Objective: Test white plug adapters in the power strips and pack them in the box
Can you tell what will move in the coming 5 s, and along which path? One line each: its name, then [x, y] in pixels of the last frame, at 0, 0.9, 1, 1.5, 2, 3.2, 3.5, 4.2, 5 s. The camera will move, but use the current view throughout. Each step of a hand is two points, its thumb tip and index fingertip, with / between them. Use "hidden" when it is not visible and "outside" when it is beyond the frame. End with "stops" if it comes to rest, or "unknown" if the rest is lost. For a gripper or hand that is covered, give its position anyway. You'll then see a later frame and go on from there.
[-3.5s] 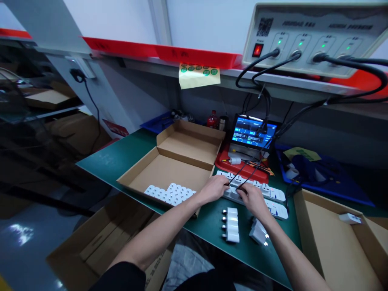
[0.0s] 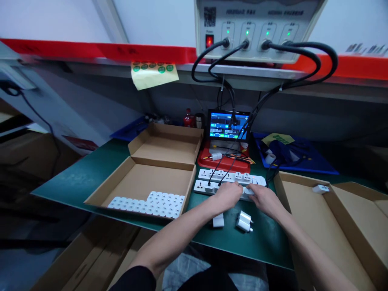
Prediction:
pair of white plug adapters: [212, 190] [212, 190] [213, 190] [216, 188] [219, 187] [145, 180] [139, 195] stops
white plug adapter: [244, 225] [244, 225] [244, 225] [244, 225] [244, 225] [244, 225] [235, 211] [220, 187] [217, 189]
white plug adapter: [218, 223] [218, 223] [218, 223] [218, 223] [218, 223] [218, 223] [218, 223] [216, 220] [207, 186]
black test cable: [213, 173] [217, 171] [227, 171] [241, 172] stops
black test cable: [226, 174] [253, 176] [256, 176] stops
left hand: [235, 194]/[239, 192] [217, 181]/[215, 187] [226, 184]/[224, 190] [240, 187]/[238, 191] [217, 190]/[219, 181] [151, 178]/[150, 177] [150, 184]/[146, 192] [219, 232]/[219, 230] [206, 186]/[209, 184]
right hand: [251, 195]/[246, 190] [245, 184]/[246, 188] [249, 186]/[250, 191] [251, 189]/[250, 192] [234, 188]/[234, 190] unknown

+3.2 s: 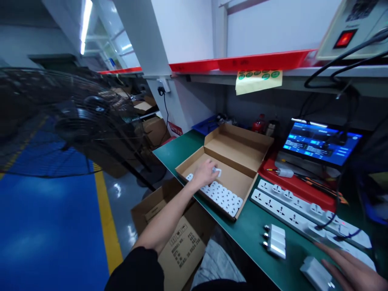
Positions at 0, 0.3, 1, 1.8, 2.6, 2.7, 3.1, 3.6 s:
pair of white plug adapters: [216, 172] [209, 182] [209, 182] [209, 182] hidden hidden hidden hidden
white plug adapter: [315, 276] [306, 254] [289, 214] [284, 214] stops
white plug adapter: [276, 251] [276, 251] [276, 249] [270, 204] stops
black test cable: [331, 218] [331, 218] [331, 218] [331, 218] [328, 204] [307, 194] [282, 187] [285, 192]
black test cable: [352, 234] [352, 234] [352, 234] [352, 234] [354, 226] [330, 218] [301, 201] [300, 201]
left hand: [220, 172]/[219, 171] [218, 177]/[212, 182] [281, 266]/[282, 264] [269, 204]/[272, 203] [320, 223]/[317, 226] [303, 211]/[302, 214] [276, 198]/[276, 201] [275, 201]/[274, 203]

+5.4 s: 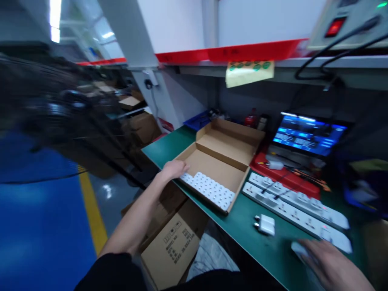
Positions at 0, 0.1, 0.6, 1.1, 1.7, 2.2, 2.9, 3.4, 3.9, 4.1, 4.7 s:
white plug adapter: [274, 203] [274, 203] [274, 203] [274, 203] [274, 203] [274, 203] hidden hidden [280, 194] [282, 203] [230, 175]
white plug adapter: [261, 197] [261, 197] [261, 197] [261, 197] [261, 197] [261, 197] hidden hidden [265, 194] [273, 194] [227, 173]
white plug adapter: [301, 251] [314, 236] [327, 228] [321, 228] hidden hidden [320, 229] stops
white plug adapter: [266, 230] [266, 230] [266, 229] [305, 222] hidden hidden [303, 221] stops
black test cable: [269, 186] [269, 186] [269, 186] [269, 186] [278, 181] [274, 179] [317, 198] [324, 204] stops
black test cable: [284, 192] [284, 192] [284, 192] [284, 192] [288, 191] [311, 200] [337, 214] [347, 213] [341, 216] stops
left hand: [189, 166]/[184, 170] [201, 168]/[197, 169] [267, 242]/[275, 242] [296, 220]/[302, 219] [283, 200]/[281, 200] [269, 192]/[270, 195] [309, 216]/[304, 219] [303, 218]/[301, 211] [263, 199]/[267, 195] [275, 190]/[278, 187] [233, 174]/[231, 173]
right hand: [305, 250]/[298, 240] [317, 243]/[310, 232] [329, 234]/[321, 223] [325, 236]/[315, 224] [293, 209]/[290, 204] [302, 205]/[301, 208] [328, 226]/[325, 230] [321, 219]/[319, 224] [283, 199]/[279, 192] [285, 201]/[280, 194] [272, 227]/[267, 215]

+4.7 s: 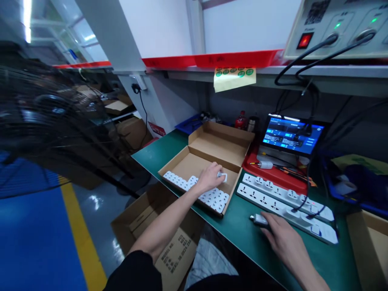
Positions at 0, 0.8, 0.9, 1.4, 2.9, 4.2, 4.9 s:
white plug adapter: [223, 177] [226, 189] stops
white plug adapter: [220, 175] [223, 188] stops
white plug adapter: [260, 220] [256, 194] [253, 190] [255, 196] [262, 198] hidden [258, 196]
white plug adapter: outside outside outside outside hidden hidden [269, 203]
black test cable: [304, 200] [304, 200] [304, 200] [304, 200] [304, 200] [304, 200] [266, 176]
black test cable: [321, 209] [321, 209] [321, 209] [321, 209] [321, 209] [322, 211] [292, 196]
left hand: [226, 176]/[224, 175] [261, 201]/[268, 192] [254, 193]/[259, 188] [254, 198]/[259, 197] [266, 205]/[271, 192] [288, 213]/[286, 208] [262, 189]/[259, 193]
right hand: [265, 225]/[260, 214] [294, 227]/[288, 212] [314, 237]/[308, 225] outside unknown

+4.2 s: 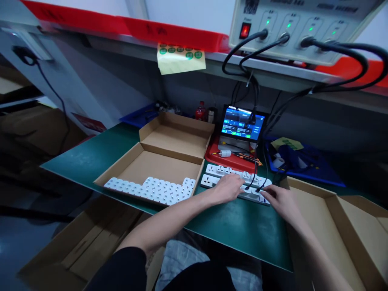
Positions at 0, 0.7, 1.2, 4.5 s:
black test cable: [253, 177] [223, 163] [224, 164] [230, 191]
black test cable: [264, 183] [244, 176] [236, 172] [239, 184]
left hand: [243, 191]/[242, 186] [222, 175]/[220, 179] [219, 177]/[217, 181] outside
right hand: [261, 191]/[263, 193] [238, 185]/[236, 187] [229, 182]/[228, 183] outside

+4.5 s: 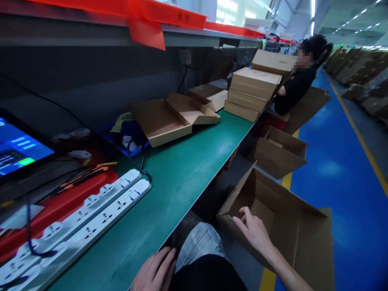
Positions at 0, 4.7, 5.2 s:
open brown cardboard carton: [279, 226] outside outside
right hand: [235, 217]/[238, 216] outside outside

